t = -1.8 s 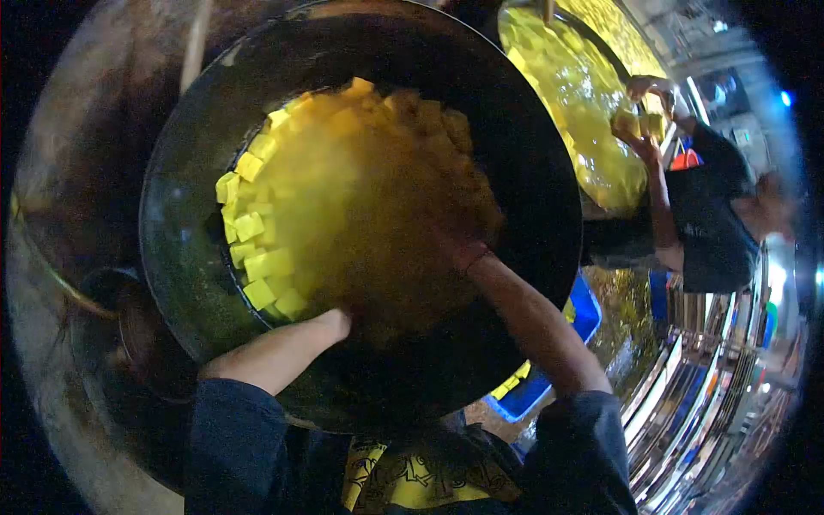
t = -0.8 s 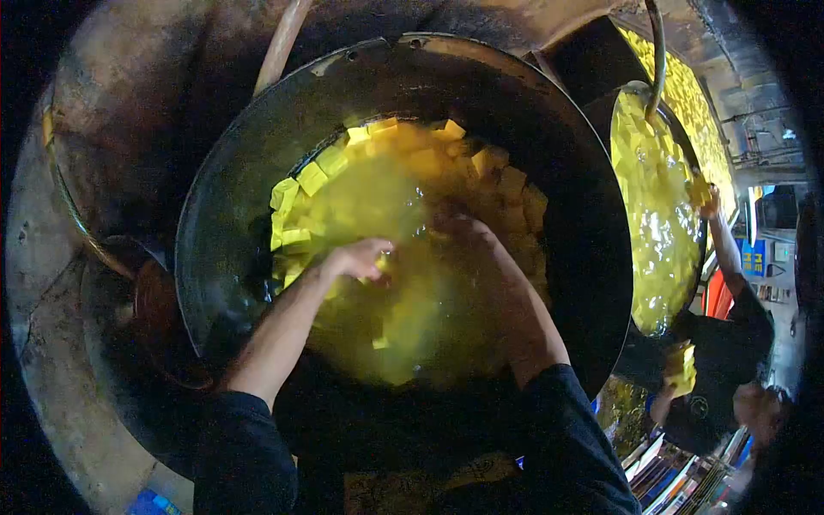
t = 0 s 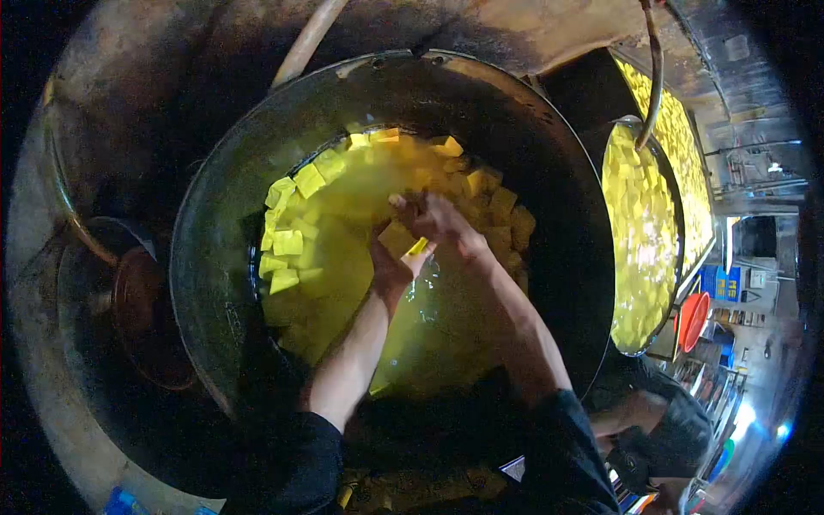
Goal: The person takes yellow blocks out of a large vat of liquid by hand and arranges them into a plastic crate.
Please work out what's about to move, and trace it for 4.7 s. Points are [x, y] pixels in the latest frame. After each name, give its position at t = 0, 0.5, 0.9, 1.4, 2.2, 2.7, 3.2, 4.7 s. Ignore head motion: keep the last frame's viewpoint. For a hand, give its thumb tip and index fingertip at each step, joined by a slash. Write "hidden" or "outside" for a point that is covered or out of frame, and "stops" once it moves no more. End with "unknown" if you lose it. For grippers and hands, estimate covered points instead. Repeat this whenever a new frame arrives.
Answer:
stack of yellow blocks: [402, 241] [425, 262] [410, 255] [448, 253] [539, 449] [495, 434] hidden hidden
left hand: [378, 222]/[400, 218] [397, 244]/[424, 241] [391, 237]/[412, 232] [421, 225]/[446, 221] [593, 432]/[626, 404] [592, 427]/[624, 406] [491, 441]/[497, 421] [479, 450]/[478, 433]
right hand: [406, 226]/[403, 195] [385, 202]/[387, 184] [402, 220]/[400, 208] [454, 267]/[463, 232] [544, 451]/[538, 441] [494, 427]/[507, 429] [493, 416]/[500, 418] [489, 433]/[491, 426]

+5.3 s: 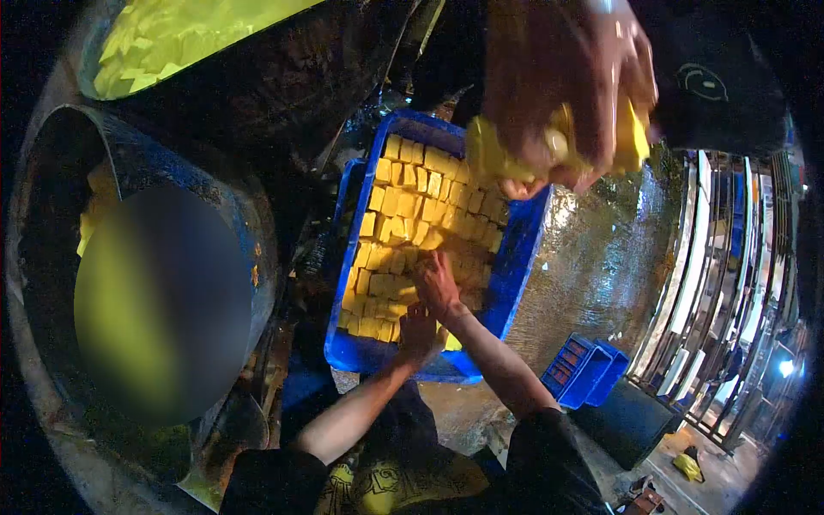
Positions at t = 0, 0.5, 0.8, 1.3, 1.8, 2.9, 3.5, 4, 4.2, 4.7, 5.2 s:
stack of yellow blocks: hidden hidden hidden hidden hidden [127, 248] [95, 266] [96, 262] [91, 269] [95, 253] hidden
left hand: [443, 329]/[433, 305] [417, 326]/[413, 299] [403, 334]/[395, 305] outside [199, 344]/[199, 329] [132, 255]/[125, 237] [95, 259]/[95, 250] [90, 272]/[87, 254] [86, 277]/[82, 260] [87, 267]/[87, 242] unknown
right hand: [421, 280]/[422, 266] [456, 264]/[459, 249] [469, 274]/[459, 261] [388, 333]/[394, 300] [174, 337]/[172, 326] [129, 192]/[126, 180] [85, 272]/[87, 254] [181, 243]/[179, 217] [199, 232]/[198, 217] [61, 300]/[66, 267] unknown

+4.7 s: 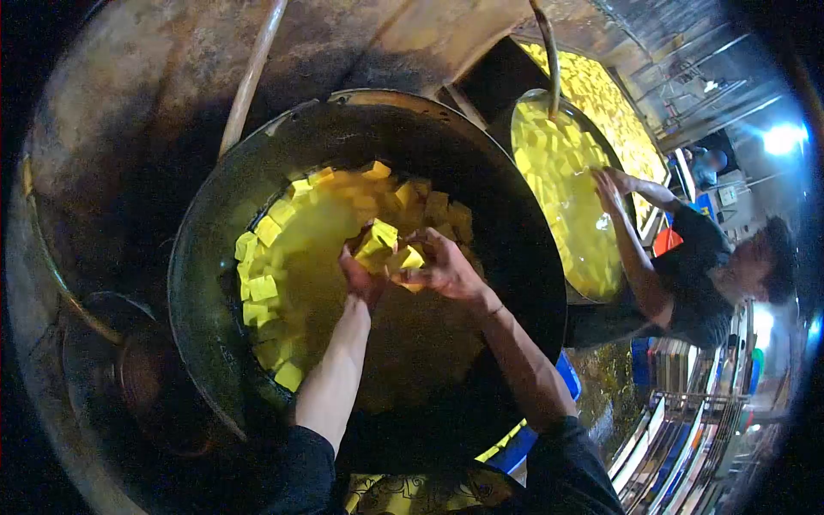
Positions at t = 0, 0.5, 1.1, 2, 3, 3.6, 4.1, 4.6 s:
stack of yellow blocks: [376, 245] [586, 348] [452, 432] hidden hidden hidden hidden hidden
stack of yellow blocks: hidden hidden hidden hidden hidden [348, 260] [343, 258] [320, 250]
left hand: [346, 236]/[371, 224] [574, 283]/[588, 293] [620, 356]/[606, 320] [384, 391]/[392, 375] [371, 330]/[374, 321] [331, 250]/[346, 244] [321, 252]/[346, 241] [296, 246]/[310, 231]
right hand: [404, 274]/[404, 248] [586, 392]/[580, 309] [450, 421]/[467, 427] [424, 343]/[415, 335] [360, 275]/[360, 267] [366, 258]/[364, 245] [389, 211]/[386, 200] [386, 268]/[387, 254]

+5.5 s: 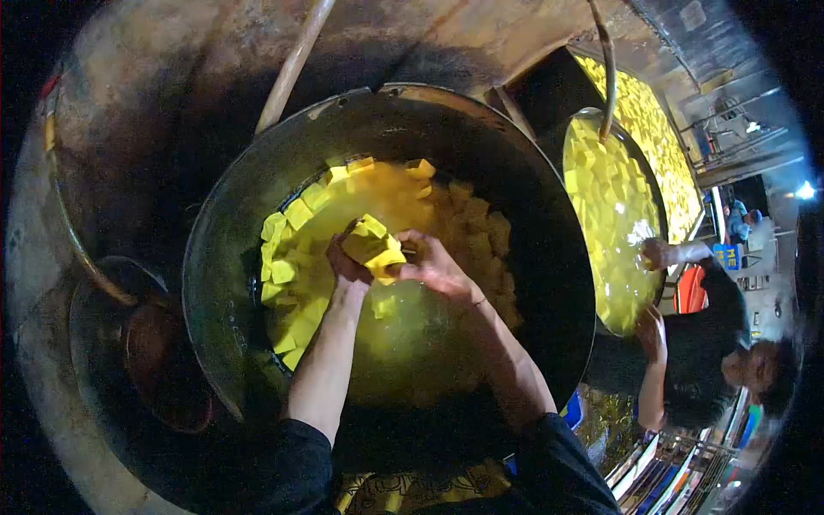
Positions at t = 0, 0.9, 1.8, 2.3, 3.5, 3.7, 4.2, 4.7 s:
stack of yellow blocks: [372, 246] [557, 481] hidden hidden hidden hidden hidden hidden
stack of yellow blocks: hidden hidden hidden hidden [366, 270] [371, 269] [389, 243] [357, 232]
left hand: [339, 233]/[358, 220] [565, 452]/[547, 437] [401, 362]/[399, 343] [365, 308]/[368, 299] [372, 268]/[362, 256] [376, 261]/[372, 256] [371, 235]/[385, 231] [333, 224]/[352, 210]
right hand: [393, 274]/[389, 244] [564, 484]/[557, 464] [551, 435]/[564, 427] [393, 364]/[389, 345] [456, 243]/[434, 250] [436, 258]/[419, 245] [385, 254]/[408, 215] [426, 235]/[420, 220]

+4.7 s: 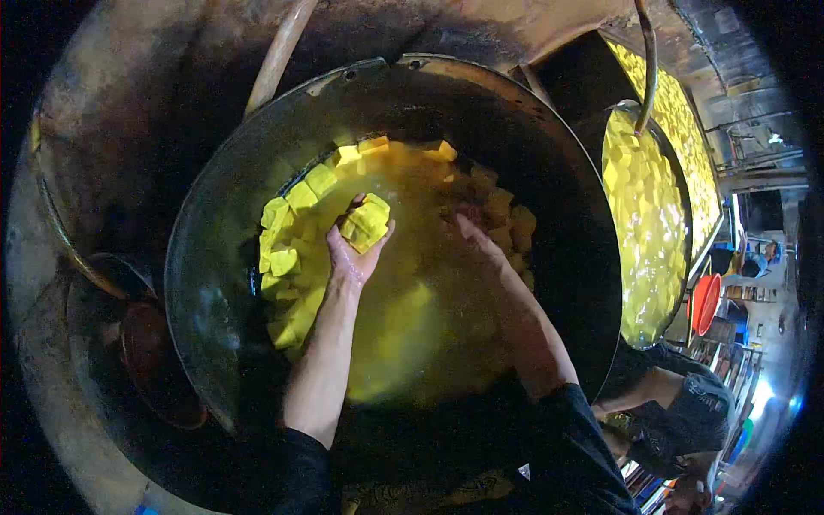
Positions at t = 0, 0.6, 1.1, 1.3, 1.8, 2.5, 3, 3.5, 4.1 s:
stack of yellow blocks: [366, 223] [361, 231] [412, 253] [477, 285] [566, 480] [500, 464] hidden hidden hidden
left hand: [339, 213]/[361, 198] [333, 225]/[353, 207] [384, 212]/[412, 200] [468, 234]/[497, 218] [592, 441]/[580, 436] [586, 422]/[587, 382] [343, 383]/[348, 375] [340, 347]/[344, 342] [346, 295]/[357, 283]
right hand: [443, 228]/[438, 209] [429, 261]/[422, 244] [411, 280]/[430, 222] [476, 311]/[525, 223] [571, 483]/[568, 462] [507, 446]/[523, 446] [463, 359]/[470, 337] [458, 306]/[452, 295] [406, 263]/[398, 260]

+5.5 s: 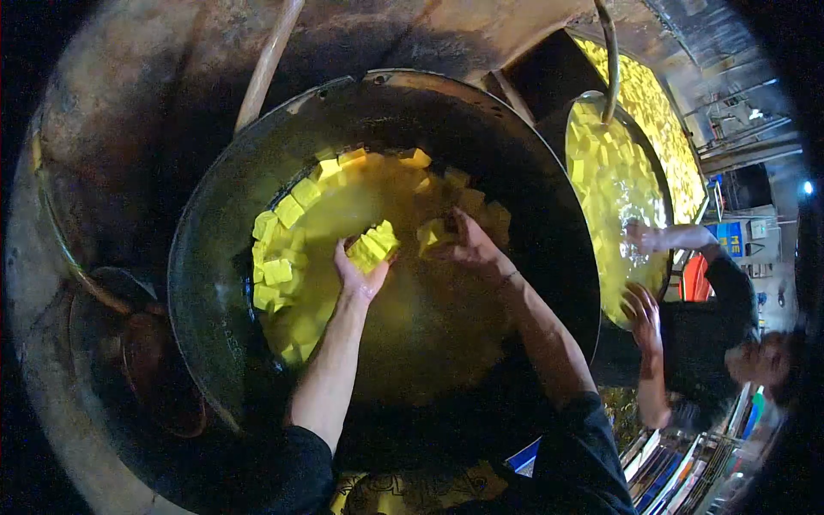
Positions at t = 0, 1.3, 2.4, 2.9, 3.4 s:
stack of yellow blocks: [372, 247] [526, 442] hidden hidden hidden
left hand: [349, 237]/[366, 224] [651, 425]/[649, 383] [367, 341]/[370, 330] [379, 313]/[376, 297] [411, 248]/[408, 226]
right hand: [448, 246]/[438, 215] [538, 443]/[528, 432] [463, 354]/[466, 335] [434, 328]/[431, 313] [444, 268]/[446, 253]

